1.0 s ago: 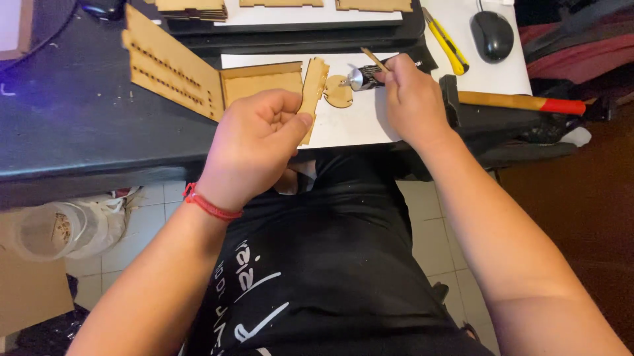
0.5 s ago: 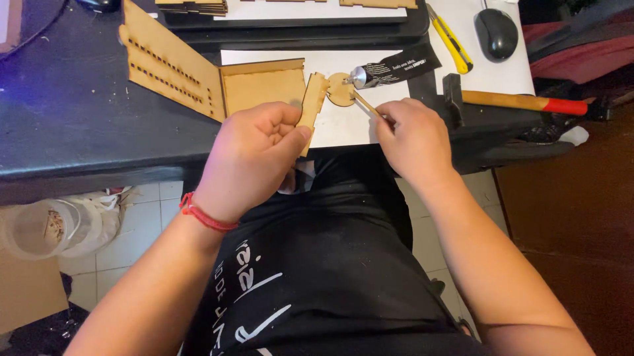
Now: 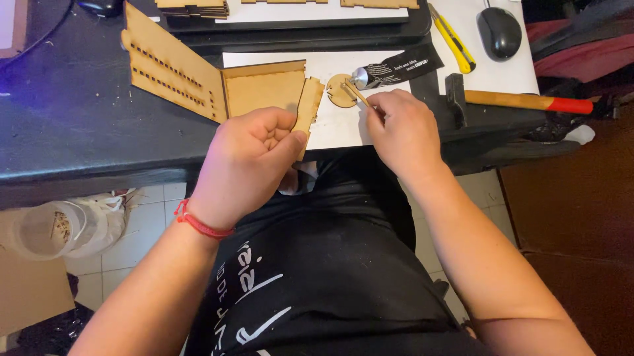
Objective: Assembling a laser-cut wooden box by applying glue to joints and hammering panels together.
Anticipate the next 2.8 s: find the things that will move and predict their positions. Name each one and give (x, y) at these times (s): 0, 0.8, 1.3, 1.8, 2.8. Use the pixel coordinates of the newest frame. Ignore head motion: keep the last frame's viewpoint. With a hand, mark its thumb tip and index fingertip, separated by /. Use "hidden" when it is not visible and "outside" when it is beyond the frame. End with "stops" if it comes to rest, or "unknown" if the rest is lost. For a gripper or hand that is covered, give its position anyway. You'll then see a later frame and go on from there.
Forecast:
narrow notched wooden panel: (307, 114) (303, 114) (304, 117) (315, 124) (318, 125)
thin wooden glue stick: (361, 98) (379, 52) (391, 42) (360, 91) (368, 87)
left hand: (302, 136)/(286, 153) (298, 143)/(306, 139) (298, 140)/(285, 155) (305, 146)/(303, 165) (307, 151)/(297, 174)
right hand: (373, 111)/(367, 111) (390, 74)/(377, 65) (414, 66)/(385, 74) (388, 103)/(367, 86) (397, 98)/(375, 81)

